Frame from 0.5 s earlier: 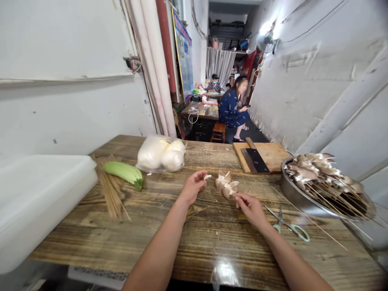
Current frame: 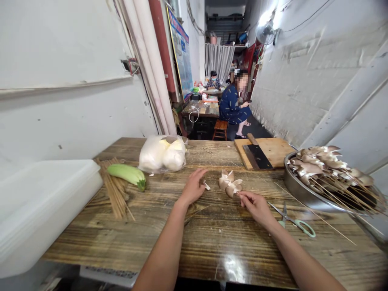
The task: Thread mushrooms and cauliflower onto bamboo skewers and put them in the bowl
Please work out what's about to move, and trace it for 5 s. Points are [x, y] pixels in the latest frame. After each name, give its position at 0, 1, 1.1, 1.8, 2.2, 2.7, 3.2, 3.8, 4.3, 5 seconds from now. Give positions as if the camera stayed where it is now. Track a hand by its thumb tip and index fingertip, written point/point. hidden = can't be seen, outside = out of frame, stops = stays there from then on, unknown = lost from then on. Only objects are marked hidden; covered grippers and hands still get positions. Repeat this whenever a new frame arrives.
oyster mushroom skewer: [230, 184] [229, 186] [228, 186] [224, 189] [224, 189] [225, 189] [225, 190] [224, 187] [224, 192] [225, 193]
small oyster mushroom piece: [207, 186] [206, 189] [206, 187] [212, 178] [213, 179] [214, 179] [215, 181] [212, 180] hidden hidden
left hand: [200, 185]/[208, 173] [207, 190]/[209, 188] [208, 189]/[210, 186] [210, 178]/[208, 175] [213, 179]/[211, 176] [215, 181]/[214, 178] [216, 183]/[216, 181] [212, 178]/[214, 177] [216, 185]/[215, 186] [219, 187]/[217, 188]
right hand: [240, 195]/[235, 196] [240, 198]/[235, 200] [239, 198]/[235, 200] [236, 201]/[232, 203] [236, 201]/[231, 203] [236, 202]/[231, 204] [236, 203]/[231, 206] [236, 199]/[231, 202] [238, 200]/[233, 204] [238, 201]/[234, 205]

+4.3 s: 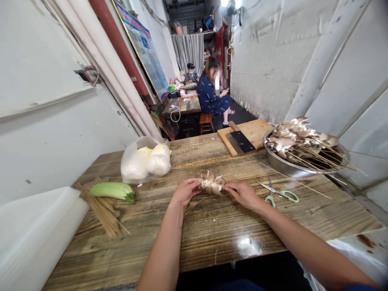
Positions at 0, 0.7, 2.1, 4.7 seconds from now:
oyster mushroom skewer: [212, 184] [214, 184] [297, 131] hidden
left hand: [203, 179]/[203, 180] [206, 180]/[206, 181] [194, 177]/[193, 174] [191, 181]/[196, 180]
right hand: [226, 188]/[223, 192] [227, 188]/[224, 193] [308, 139]/[306, 144] [239, 190]/[236, 195]

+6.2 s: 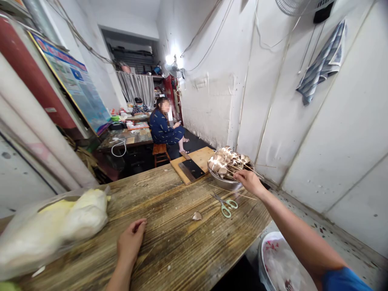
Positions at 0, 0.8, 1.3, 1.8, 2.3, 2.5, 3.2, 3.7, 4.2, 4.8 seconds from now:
oyster mushroom skewer: [219, 166] [238, 165] [192, 196] [188, 202] [185, 206] [183, 206] [182, 208] [181, 210] [180, 211] [177, 216]
left hand: [144, 222]/[145, 220] [145, 220]/[145, 220] [186, 213]/[188, 202] [190, 210]/[188, 214] [186, 209]/[185, 209] [186, 207]/[185, 208] [182, 206]/[182, 205] [180, 206]/[182, 203] [181, 211]/[180, 208] [174, 208]/[177, 203]
right hand: [237, 175]/[233, 178] [257, 186]/[253, 187] [205, 230]/[199, 227] [197, 239]/[190, 237] [196, 238]/[190, 236] [195, 241]/[190, 239] [195, 243]/[191, 242] [196, 243]/[191, 243] [197, 244]/[191, 245] [195, 247]/[189, 251]

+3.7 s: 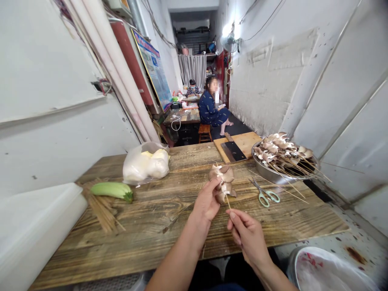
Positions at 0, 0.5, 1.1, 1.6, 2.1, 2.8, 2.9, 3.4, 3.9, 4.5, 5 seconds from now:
oyster mushroom skewer: [222, 181] [221, 181] [218, 185] [217, 185] [216, 189] [261, 189] [262, 196] [259, 205] [257, 205] [245, 207] [244, 205]
small oyster mushroom piece: [233, 193] [233, 193] [233, 193] [233, 193] [233, 193] [233, 193] [232, 192] [233, 191] [237, 191] [235, 184] [234, 183]
left hand: [223, 177]/[224, 176] [223, 181]/[222, 179] [217, 177]/[219, 174] [217, 177]/[219, 176] [213, 171]/[214, 172] [227, 187]/[227, 188] [230, 190]/[230, 189] [237, 194]/[236, 190] [239, 193]/[238, 191] [233, 182]/[233, 183] [233, 183]/[233, 183]
right hand: [231, 213]/[226, 211] [233, 213]/[226, 212] [230, 215]/[224, 216] [230, 215]/[224, 215] [230, 219]/[223, 219] [274, 220]/[267, 217] [279, 229]/[272, 226] [277, 236]/[269, 236] [277, 237]/[268, 237] [265, 235]/[257, 236] [264, 233]/[257, 235]

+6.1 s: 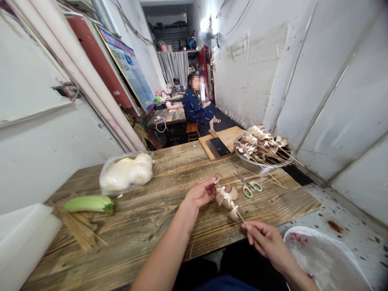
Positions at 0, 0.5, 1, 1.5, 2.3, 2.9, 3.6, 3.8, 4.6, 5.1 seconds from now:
oyster mushroom skewer: [227, 200] [227, 200] [227, 199] [227, 200] [228, 199] [260, 151] [257, 168] [268, 165] [257, 145] hidden
small oyster mushroom piece: [216, 179] [216, 179] [218, 179] [221, 181] [218, 187] [217, 191] [217, 191] [217, 192] [220, 190] [213, 186]
left hand: [216, 179]/[215, 180] [216, 179]/[214, 180] [218, 180]/[217, 180] [220, 183]/[220, 182] [224, 185]/[225, 185] [197, 187]/[197, 185] [205, 188]/[205, 186] [215, 191]/[214, 186] [221, 191]/[223, 192] [214, 185]/[213, 184]
right hand: [246, 225]/[241, 230] [245, 225]/[241, 228] [244, 223]/[240, 227] [245, 225]/[241, 228] [245, 221]/[242, 229] [285, 181]/[280, 185] [281, 191]/[276, 194] [293, 188]/[288, 188] [279, 161]/[277, 164] [267, 163]/[263, 159]

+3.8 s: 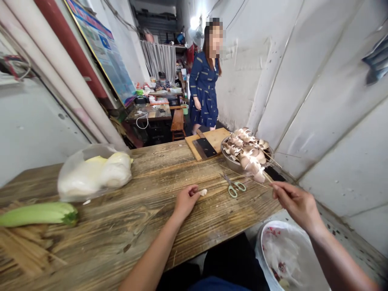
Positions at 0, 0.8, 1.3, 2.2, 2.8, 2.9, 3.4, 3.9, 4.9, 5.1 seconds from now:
oyster mushroom skewer: [253, 166] [243, 146] hidden hidden hidden hidden hidden hidden hidden hidden
oyster mushroom skewer: hidden hidden hidden [233, 149] [207, 192] stops
small oyster mushroom piece: [203, 192] [206, 190] [200, 187] [195, 182] [189, 179] [189, 179] [193, 183] [191, 180] [191, 185] [192, 188]
left hand: [202, 191]/[200, 186] [208, 192]/[209, 192] [201, 186]/[199, 185] [193, 184]/[192, 182] [189, 182]/[190, 183] [189, 182]/[189, 183] [194, 185]/[190, 184] [191, 183]/[189, 180] [193, 186]/[192, 186] [194, 189]/[191, 190]
right hand: [275, 187]/[269, 187] [262, 162]/[260, 165] [252, 164]/[249, 160] [252, 170]/[248, 169] [234, 213]/[231, 210] [234, 211]/[231, 209] [234, 212]/[232, 210] [233, 214]/[230, 213] [233, 212]/[230, 211] [236, 212]/[232, 210]

